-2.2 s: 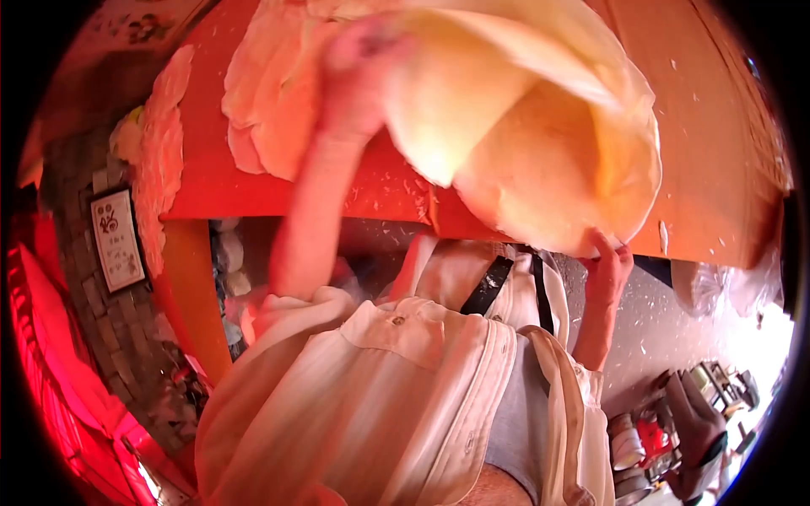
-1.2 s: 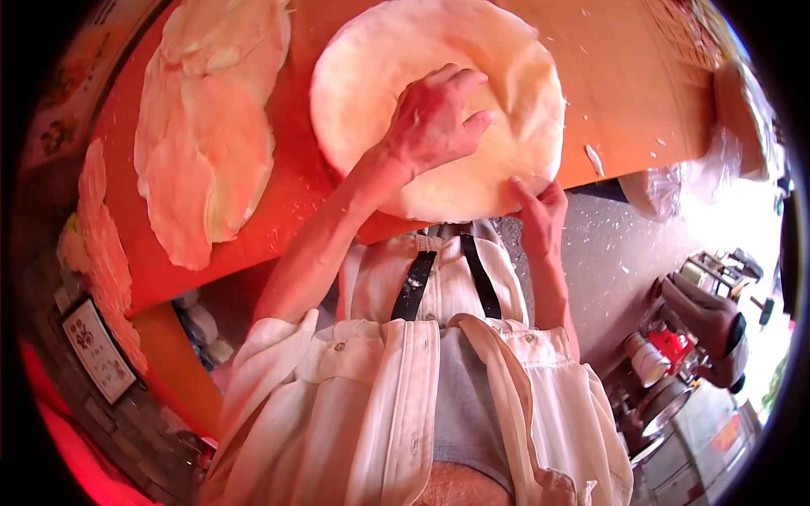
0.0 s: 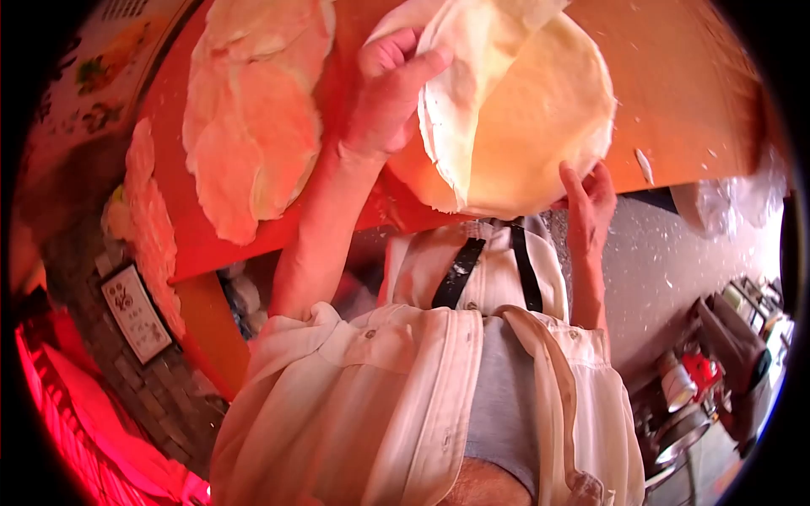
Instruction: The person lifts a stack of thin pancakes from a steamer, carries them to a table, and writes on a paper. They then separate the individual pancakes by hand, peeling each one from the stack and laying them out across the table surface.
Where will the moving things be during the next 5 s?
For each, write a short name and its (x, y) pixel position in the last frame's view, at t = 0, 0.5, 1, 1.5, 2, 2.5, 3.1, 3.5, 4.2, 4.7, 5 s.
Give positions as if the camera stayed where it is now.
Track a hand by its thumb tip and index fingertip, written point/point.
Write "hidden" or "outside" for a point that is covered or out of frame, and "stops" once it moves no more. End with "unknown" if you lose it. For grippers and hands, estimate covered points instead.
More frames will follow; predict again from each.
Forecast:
stack of thin pancakes: (519, 120) (491, 103) (482, 94) (507, 102) (507, 102) (507, 102) (491, 99) (483, 99) (489, 101) (497, 101) (496, 102)
thin round pancake: (468, 82) (278, 133) (289, 150) stops
thin round pancake: (538, 120) (538, 120) (475, 89) (323, 41) (229, 72) (177, 49) (193, 45) (193, 45) (193, 45) hidden hidden
thin round pancake: hidden hidden hidden (500, 98) (500, 98) (500, 98) (500, 98) (483, 95) (481, 79) (198, 76) (186, 133)
left hand: (445, 49)/(458, 39) (232, 225)/(230, 217) (517, 97)/(501, 89) (277, 8)/(300, 3) (160, 38)/(179, 18) (130, 115)/(128, 113) (501, 129)/(502, 104) (504, 125)/(515, 115) (509, 114)/(497, 113) (110, 139)/(114, 128) (199, 169)/(198, 169)
right hand: (567, 165)/(570, 157) (561, 162)/(569, 155) (495, 146)/(488, 127) (583, 180)/(592, 168) (586, 172)/(593, 169) (593, 179)/(591, 175) (586, 142)/(575, 135) (565, 140)/(564, 139) (560, 164)/(572, 147) (564, 170)/(572, 150) (563, 162)/(574, 148)

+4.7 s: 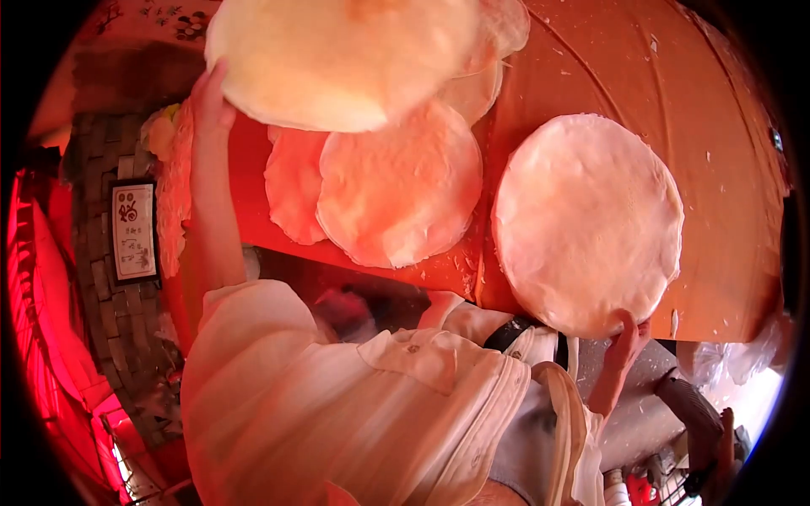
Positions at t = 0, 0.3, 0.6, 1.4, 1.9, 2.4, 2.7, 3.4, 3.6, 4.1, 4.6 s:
stack of thin pancakes: (589, 225) (588, 226) (586, 217) (581, 228) (580, 227) (577, 227) (577, 228) (573, 238) (578, 234) (582, 232) (586, 227)
thin round pancake: (342, 53) (289, 99) stops
thin round pancake: (589, 223) (589, 223) (589, 212) (591, 231) (594, 234) (593, 235) (595, 238) (379, 115) (287, 147) (240, 134) (286, 187)
left hand: (224, 59)/(231, 50) (293, 147)/(292, 146) (614, 281)/(609, 257) (623, 284)/(617, 288) (625, 298)/(618, 291) (617, 288)/(614, 288) (622, 282)/(619, 274) (259, 109)/(269, 91) (228, 175)/(224, 166) (165, 181)/(168, 170) (294, 201)/(289, 192)
right hand: (624, 311)/(633, 296) (626, 306)/(636, 295) (637, 278)/(637, 270) (641, 295)/(637, 289) (636, 300)/(636, 290) (630, 298)/(631, 297) (629, 304)/(635, 295) (626, 307)/(635, 293) (627, 307)/(636, 293) (639, 298)/(642, 288) (637, 297)/(635, 294)

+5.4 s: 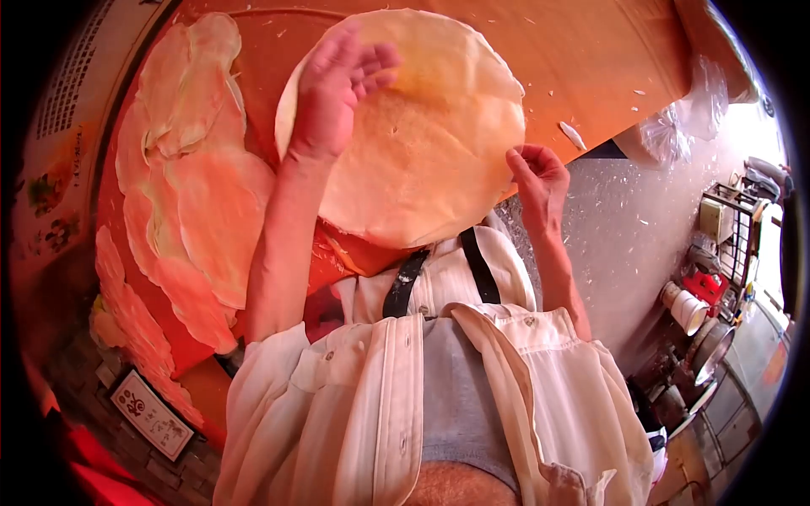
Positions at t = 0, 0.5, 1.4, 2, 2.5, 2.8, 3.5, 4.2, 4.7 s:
thin round pancake: (402, 126) (409, 113) (247, 120) (181, 3) (219, 10) stops
thin round pancake: hidden hidden (396, 121) (396, 121) (396, 121) (394, 122) (402, 120) (369, 103) (142, 54)
left hand: (347, 39)/(369, 30) (460, 127)/(458, 114) (183, 125)/(193, 89) (100, 78)/(101, 77) (400, 123)/(396, 104) (474, 144)/(470, 121) (457, 138)/(467, 136) (302, 80)/(309, 73) unknown
right hand: (514, 152)/(515, 152) (448, 178)/(445, 164) (499, 151)/(502, 115) (505, 151)/(521, 137) (525, 133)/(508, 133) (497, 128)/(495, 127) (493, 132)/(504, 137) (500, 148)/(501, 138) (501, 144)/(500, 136)

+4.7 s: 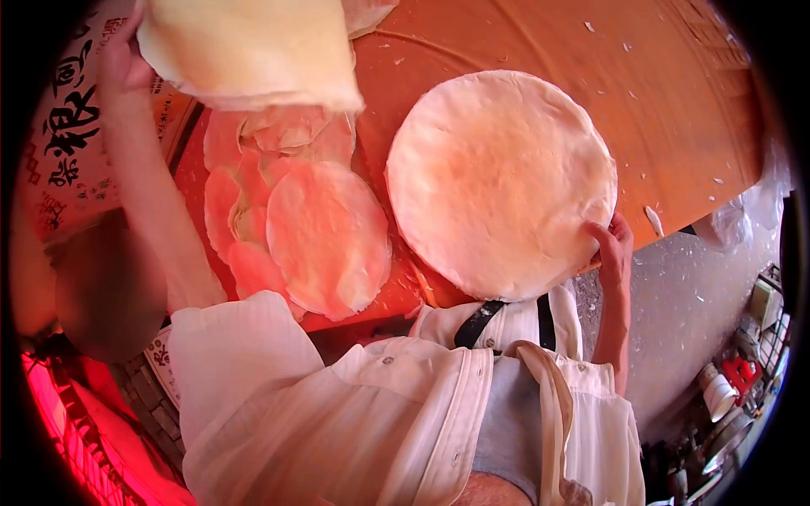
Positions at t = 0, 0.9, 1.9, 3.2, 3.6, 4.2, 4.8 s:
thin round pancake: (253, 51) (377, 60) (377, 60) hidden hidden hidden hidden
thin round pancake: (501, 182) (497, 182) (499, 183) (324, 89) (339, 97) stops
left hand: (140, 11)/outside (558, 225)/(561, 212) (548, 241)/(554, 211) (263, 178)/(256, 174) (546, 221)/(542, 190) (567, 227)/(561, 192) (540, 211)/(545, 196)
right hand: (592, 222)/(592, 211) (584, 217)/(581, 211) (568, 254)/(575, 231) (584, 224)/(582, 216) (573, 210)/(565, 209) (577, 216)/(566, 212) (572, 229)/(578, 216)

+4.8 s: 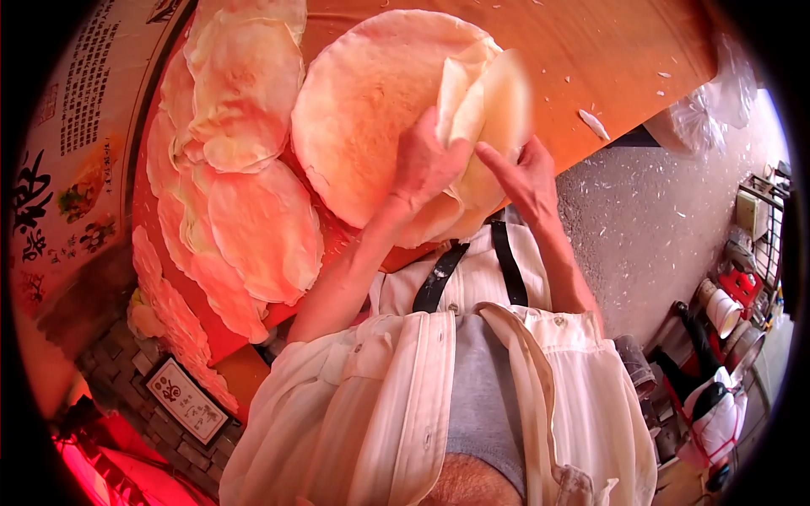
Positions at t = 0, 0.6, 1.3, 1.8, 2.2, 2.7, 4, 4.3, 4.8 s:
thin round pancake: (408, 121) (217, 59) outside stops
thin round pancake: hidden (410, 122) (410, 122) (409, 120) (410, 119) (411, 119) (205, 22) outside outside
left hand: (449, 139)/(453, 124) (165, 11)/outside (347, 88)/(347, 76) (468, 147)/(475, 133) (457, 139)/(472, 140) (476, 143)/(476, 132) outside unknown
right hand: (489, 149)/(499, 135) (501, 155)/(505, 137) (500, 148)/(505, 136) (486, 147)/(494, 140) (485, 160)/(490, 148) (487, 166)/(491, 147) (503, 155)/(506, 136) stops

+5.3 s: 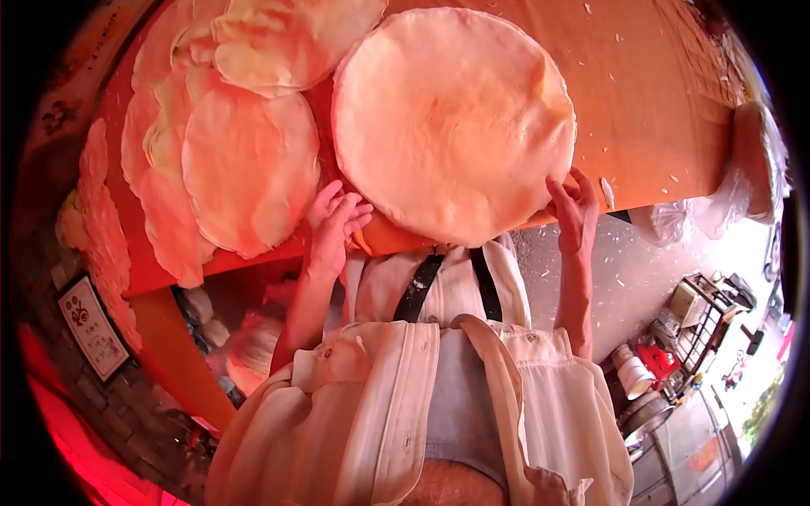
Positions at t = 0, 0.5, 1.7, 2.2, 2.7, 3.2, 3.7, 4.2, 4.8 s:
stack of thin pancakes: (453, 124) (456, 132) (515, 149) (501, 132) (480, 136) (512, 130) (492, 142) (481, 138) (467, 154)
thin round pancake: (453, 121) (455, 129) (511, 141) (503, 122) (622, 69) (645, 92) stops
thin round pancake: hidden hidden hidden hidden (480, 134) (481, 125) (475, 134) (470, 132) (564, 65)
left hand: (347, 194)/(344, 183) (409, 251)/(425, 248) (476, 195)/(466, 155) (458, 196)/(451, 174) (416, 215)/(414, 192) (500, 196)/(475, 159) (470, 198)/(458, 176) (447, 217)/(442, 201) (427, 223)/(424, 203)
right hand: (551, 176)/(564, 170) (555, 129)/(556, 130) (531, 222)/(525, 174) (513, 175)/(510, 167) (703, 78)/(698, 74) (528, 217)/(510, 159) (512, 180)/(505, 175) (495, 200)/(496, 192) (634, 21)/(624, 22)

